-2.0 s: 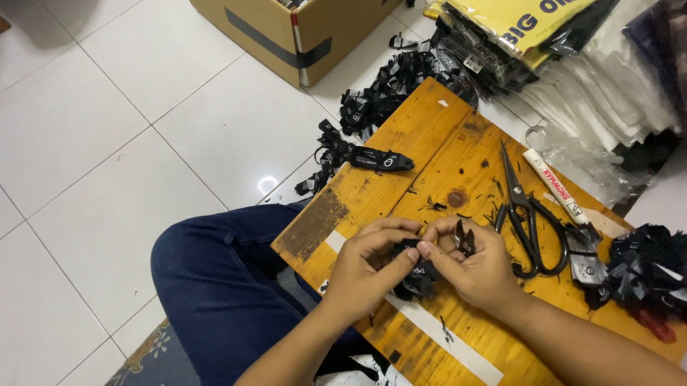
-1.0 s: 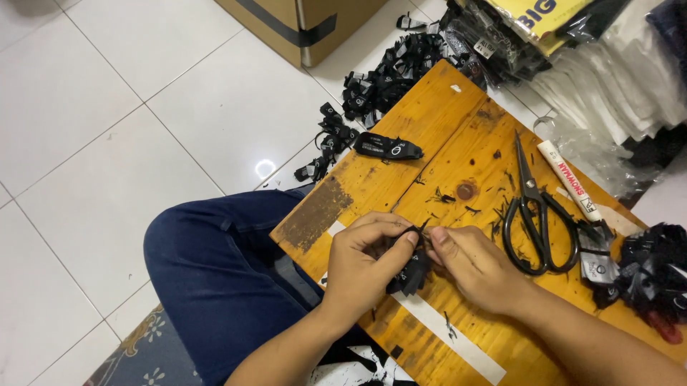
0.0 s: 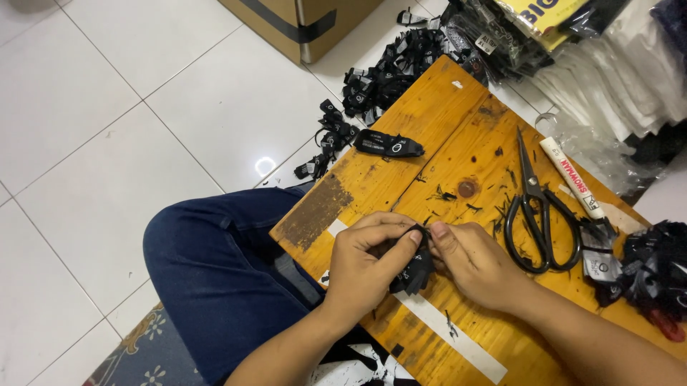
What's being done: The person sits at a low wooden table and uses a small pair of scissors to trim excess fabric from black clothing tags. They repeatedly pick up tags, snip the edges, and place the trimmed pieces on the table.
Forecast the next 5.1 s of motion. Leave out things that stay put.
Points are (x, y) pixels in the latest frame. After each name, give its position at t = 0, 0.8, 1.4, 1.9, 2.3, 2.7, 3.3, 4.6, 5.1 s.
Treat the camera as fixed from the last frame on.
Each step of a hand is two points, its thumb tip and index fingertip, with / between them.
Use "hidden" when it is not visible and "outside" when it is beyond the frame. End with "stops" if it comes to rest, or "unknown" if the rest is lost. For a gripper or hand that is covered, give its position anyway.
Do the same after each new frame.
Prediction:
bundle of black clothing tags: (414, 265) (416, 264) (417, 266) (417, 266) (417, 264) (409, 242) (417, 252) (401, 240) (402, 241)
small black thread snips: (429, 235) (430, 233) (430, 234) (437, 226) (472, 234) (470, 260) (473, 231) (438, 236) (436, 238)
left hand: (416, 235)/(423, 232) (417, 236)/(423, 235) (420, 237)/(426, 236) (417, 234)/(423, 235) (409, 229)/(423, 240) (400, 228)/(408, 206) (417, 234)/(407, 196) (414, 234)/(417, 230) (418, 237)/(420, 230)
right hand: (433, 226)/(449, 268) (432, 227)/(453, 268) (432, 226)/(449, 268) (442, 216)/(450, 258) (428, 243)/(423, 233) (431, 270)/(427, 270) (427, 241)/(430, 234) (441, 222)/(445, 268) (440, 223)/(450, 268)

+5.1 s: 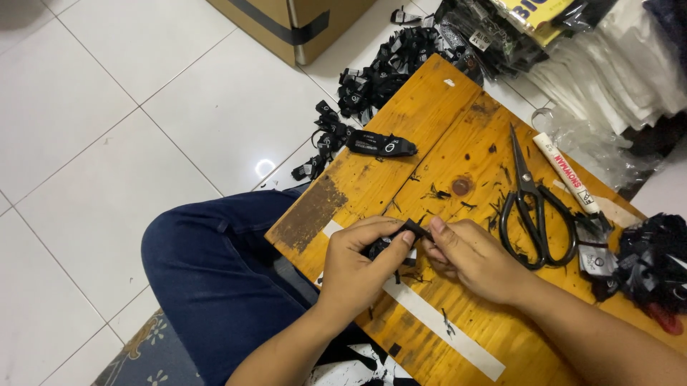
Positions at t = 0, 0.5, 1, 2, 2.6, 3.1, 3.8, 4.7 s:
small black thread snips: (429, 237) (428, 236) (428, 234) (428, 233) (427, 232) (428, 232) (426, 230) (466, 260)
left hand: (410, 236)/(413, 230) (410, 237)/(413, 231) (411, 236)/(415, 234) (417, 241)/(421, 244) (417, 241)/(421, 244) (417, 242)/(422, 244) (419, 244)/(422, 243) (398, 229)/(405, 204)
right hand: (432, 222)/(444, 267) (431, 223)/(448, 268) (430, 223)/(449, 267) (429, 224)/(451, 269) (428, 224)/(452, 266) (432, 224)/(453, 265) (428, 223)/(452, 267) (416, 259)/(419, 250)

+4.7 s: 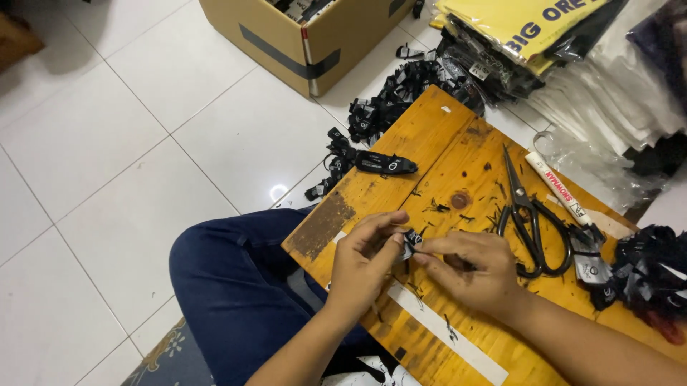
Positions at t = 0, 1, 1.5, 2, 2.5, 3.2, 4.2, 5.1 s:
bundle of black clothing tags: (407, 243) (408, 242) (394, 246) stops
small black thread snips: (459, 262) (468, 234) (465, 234) (467, 225) (426, 244) stops
left hand: (400, 236)/(406, 214) (404, 236)/(410, 227) (412, 242)/(409, 235) (405, 238)/(400, 230) (403, 233)/(398, 227) (402, 230)/(398, 225) (402, 231)/(398, 228) (409, 237)/(405, 234)
right hand: (416, 262)/(418, 253) (422, 240)/(424, 231) (426, 240)/(425, 235) (446, 227)/(430, 232) (434, 228)/(427, 272) (430, 223)/(433, 267) (429, 226)/(435, 268) (430, 225)/(440, 269)

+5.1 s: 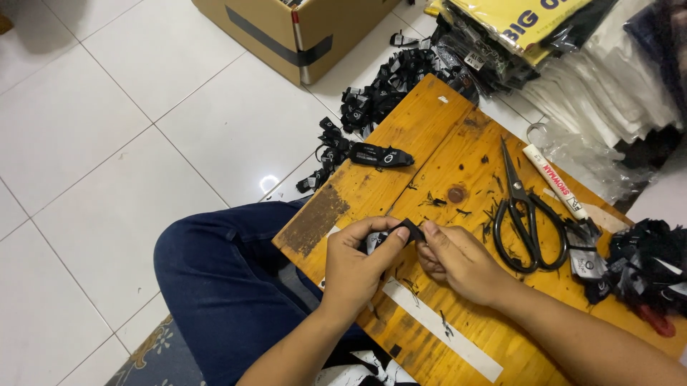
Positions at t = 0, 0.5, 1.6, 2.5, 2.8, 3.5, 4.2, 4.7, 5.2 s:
bundle of black clothing tags: (388, 237) (390, 237) (389, 239) (418, 223) (416, 229) (406, 221) (406, 226) (405, 247) (409, 234)
small black thread snips: (423, 235) (423, 233) (431, 220) (458, 210) (457, 217) (454, 221) (449, 228) (443, 231) (458, 210)
left hand: (406, 233)/(401, 229) (411, 234)/(405, 228) (388, 220)/(401, 208) (404, 243)/(403, 212) (408, 243)/(400, 212) (400, 233)/(390, 202) (381, 220)/(389, 223) (401, 237)/(368, 201) (397, 235)/(370, 217)
right hand: (428, 220)/(437, 265) (428, 217)/(441, 264) (447, 207)/(434, 253) (427, 229)/(438, 227) (419, 233)/(429, 221) (415, 240)/(417, 227) (412, 249)/(413, 233) (417, 263)/(416, 250) (430, 230)/(424, 216)

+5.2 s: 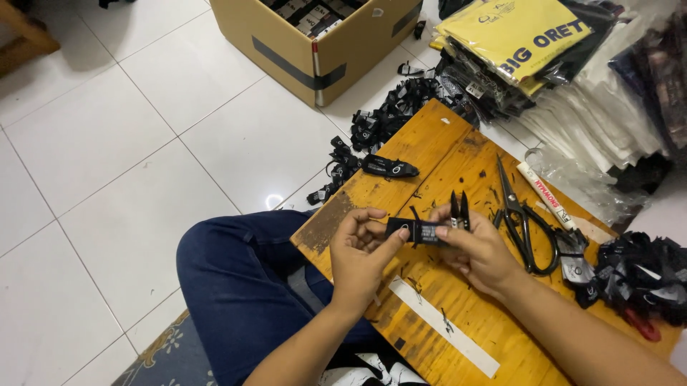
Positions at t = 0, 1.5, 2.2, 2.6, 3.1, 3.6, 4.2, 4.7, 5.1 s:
bundle of black clothing tags: (416, 232) (425, 234) (429, 231) (412, 249) (423, 261) (422, 263) (415, 264) stops
small black thread snips: (459, 212) (457, 214) (460, 211) (449, 234) (460, 227) (460, 217) (455, 227) (441, 241) (440, 242)
left hand: (406, 232)/(383, 216) (395, 223)/(396, 211) (399, 227)/(399, 225) (415, 238)/(408, 231) (424, 249)/(420, 241) (423, 251)/(422, 243) (415, 250)/(418, 228) (416, 251)/(423, 234) (416, 251)/(422, 235)
right hand: (435, 229)/(429, 218) (433, 237)/(429, 222) (439, 233)/(433, 219) (415, 257)/(413, 232) (426, 237)/(423, 228) (434, 230)/(431, 229) (459, 208)/(444, 243) (436, 224)/(448, 279) (432, 222)/(449, 274)

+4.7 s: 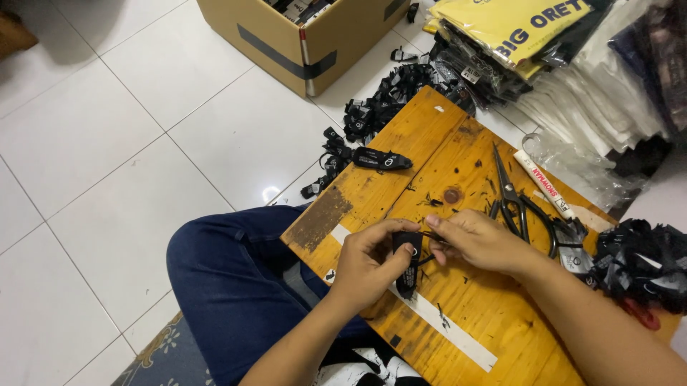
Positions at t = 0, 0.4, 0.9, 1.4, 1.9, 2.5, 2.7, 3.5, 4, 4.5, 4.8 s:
bundle of black clothing tags: (407, 263) (407, 263) (407, 263) (406, 237) (419, 223) (413, 249) (410, 251) (402, 246) (402, 247) stops
small black thread snips: (435, 236) (433, 237) (432, 235) (447, 210) (462, 203) (466, 217) (463, 221) (460, 222) (458, 224) stops
left hand: (409, 248)/(415, 230) (409, 248)/(415, 231) (410, 249)/(417, 228) (395, 227)/(389, 205) (403, 244)/(397, 211) (418, 248)/(415, 248) (417, 250)/(415, 242) (410, 238)/(412, 230) (386, 225)/(393, 212) (410, 244)/(407, 237) (413, 238)/(400, 236)
right hand: (429, 219)/(443, 275) (425, 217)/(444, 270) (423, 219)/(446, 268) (433, 216)/(427, 236) (433, 225)/(431, 213) (428, 233)/(426, 222) (423, 232)/(421, 222) (422, 243)/(424, 223) (421, 236)/(422, 228) (421, 235)/(420, 228) (414, 239)/(419, 229)

